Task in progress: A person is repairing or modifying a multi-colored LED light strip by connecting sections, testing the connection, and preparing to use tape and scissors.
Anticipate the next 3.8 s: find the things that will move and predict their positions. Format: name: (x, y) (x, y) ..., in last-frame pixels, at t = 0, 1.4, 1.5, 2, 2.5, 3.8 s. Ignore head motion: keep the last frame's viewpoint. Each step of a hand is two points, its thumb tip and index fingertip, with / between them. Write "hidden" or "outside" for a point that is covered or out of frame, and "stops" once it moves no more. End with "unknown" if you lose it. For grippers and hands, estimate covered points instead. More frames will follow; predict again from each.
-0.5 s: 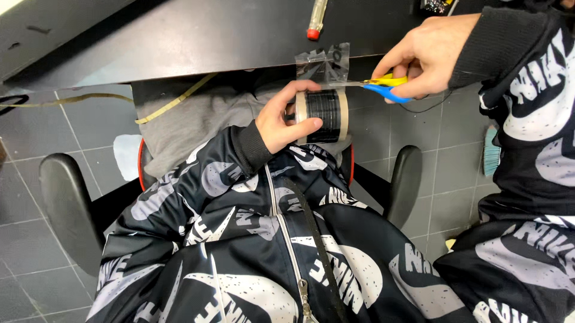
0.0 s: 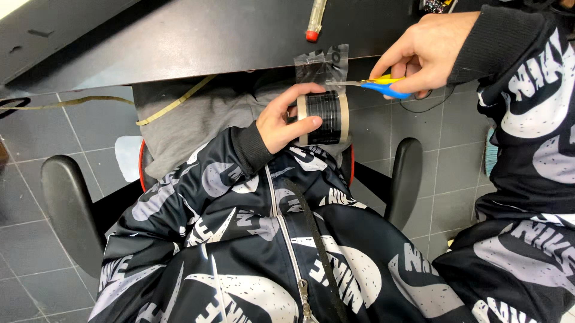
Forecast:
scissors with yellow and blue handles: (372, 85) (373, 85) (374, 85) (416, 69) hidden outside
roll of black-printed clear tape: (323, 118) (320, 114) (320, 123) (311, 136) (302, 148) (241, 128)
left hand: (319, 119)/(323, 92) (318, 113)/(320, 91) (318, 118)/(319, 97) (309, 137)/(313, 113) (298, 153)/(304, 126) (246, 128)/(238, 93)
right hand: (393, 91)/(373, 86) (396, 96)/(384, 81) (397, 96)/(385, 81) (447, 85)/(447, 50) unknown

